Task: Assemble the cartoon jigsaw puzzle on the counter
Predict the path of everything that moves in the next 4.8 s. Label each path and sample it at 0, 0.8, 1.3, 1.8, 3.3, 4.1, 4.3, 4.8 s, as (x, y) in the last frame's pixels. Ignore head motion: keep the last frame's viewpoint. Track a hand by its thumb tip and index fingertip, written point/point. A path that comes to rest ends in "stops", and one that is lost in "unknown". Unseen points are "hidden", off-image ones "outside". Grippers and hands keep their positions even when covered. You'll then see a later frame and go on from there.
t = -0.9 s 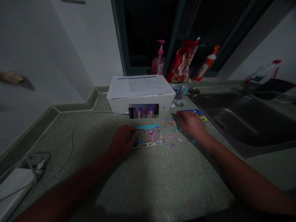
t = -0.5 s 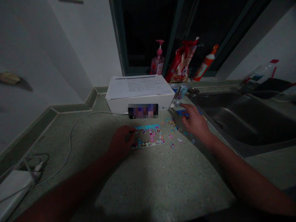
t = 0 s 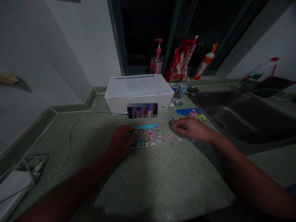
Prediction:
right hand: (176, 129)/(174, 131) (176, 128)/(171, 129) (176, 128)/(172, 129) (188, 118)/(185, 120) (181, 123)/(177, 123) (173, 124)/(171, 123) (177, 121)/(174, 121) (178, 120)/(174, 120)

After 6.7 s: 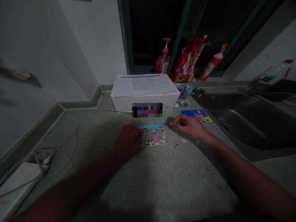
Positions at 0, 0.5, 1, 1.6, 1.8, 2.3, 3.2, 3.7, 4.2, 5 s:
small purple-blue puzzle piece: (172, 123) (150, 137) (150, 136) (142, 131) (143, 130) (145, 130) stops
left hand: (140, 135)/(143, 135) (148, 142)/(149, 141) (146, 141)/(148, 143) (140, 131)/(142, 132) (141, 131)/(142, 131) (143, 131)/(144, 131) (142, 130)/(144, 130) (135, 131)/(141, 127) (133, 133)/(138, 127) (133, 132)/(137, 128)
right hand: (173, 124)/(174, 125) (151, 139)/(152, 138) (150, 139)/(151, 139) (157, 135)/(154, 133) (154, 136)/(150, 132) (153, 139)/(147, 134) (153, 140)/(147, 135) (157, 134)/(153, 129) (169, 131)/(163, 125) (166, 132)/(161, 127)

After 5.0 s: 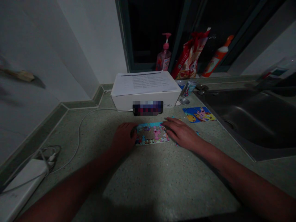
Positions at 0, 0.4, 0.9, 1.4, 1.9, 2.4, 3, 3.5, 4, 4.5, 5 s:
left hand: (134, 131)/(137, 126) (134, 132)/(139, 127) (135, 132)/(139, 127) (135, 132)/(139, 126) (133, 129)/(136, 125) (130, 124)/(132, 122) stops
right hand: (167, 130)/(162, 125) (167, 132)/(161, 126) (167, 133)/(161, 126) (167, 134)/(161, 126) (178, 122)/(173, 117) (185, 119)/(181, 119) (183, 124)/(179, 126) (179, 132)/(175, 133) (177, 135)/(176, 136) (176, 136)/(173, 135) (174, 135)/(173, 135)

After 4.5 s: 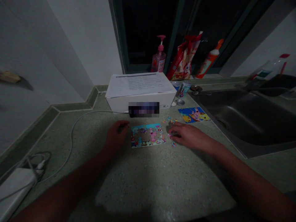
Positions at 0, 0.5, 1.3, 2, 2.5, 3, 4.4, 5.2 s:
small pink puzzle piece: (170, 135) (170, 135) (169, 135) (169, 135) (169, 135) (169, 135) (164, 133) (158, 133)
right hand: (172, 137)/(169, 136) (171, 136)/(169, 136) (172, 135)/(168, 135) (169, 136)/(170, 136) (171, 136)/(168, 135) (171, 136)/(169, 135) (166, 134)/(164, 132) (161, 133)/(161, 131)

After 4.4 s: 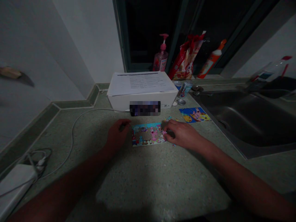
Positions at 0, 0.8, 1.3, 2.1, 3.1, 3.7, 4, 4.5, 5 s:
small pink puzzle piece: (164, 133) (159, 132) (158, 135) (156, 136) stops
right hand: (167, 134)/(165, 131) (162, 132)/(161, 130) (161, 136)/(160, 134) (159, 137)/(158, 135) (170, 124)/(168, 125) (176, 122)/(175, 122) (172, 120)/(169, 119) (176, 126)/(174, 127) (176, 126)/(172, 127)

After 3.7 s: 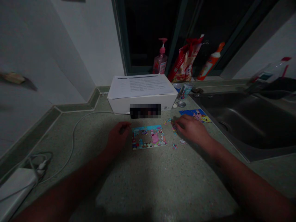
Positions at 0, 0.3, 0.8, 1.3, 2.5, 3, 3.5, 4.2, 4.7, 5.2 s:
small white and lilac puzzle piece: (183, 141) (183, 141) (183, 141) (183, 141) (183, 141) (182, 141) (177, 137) (177, 138) (175, 137) (175, 138)
right hand: (176, 124)/(175, 124) (173, 123)/(169, 121) (176, 128)/(174, 129) (176, 128)/(173, 130) (191, 136)/(185, 137) (186, 143)/(180, 142) (175, 138)/(180, 139) (181, 139)/(177, 139) (177, 139)/(176, 139) (178, 139)/(177, 138)

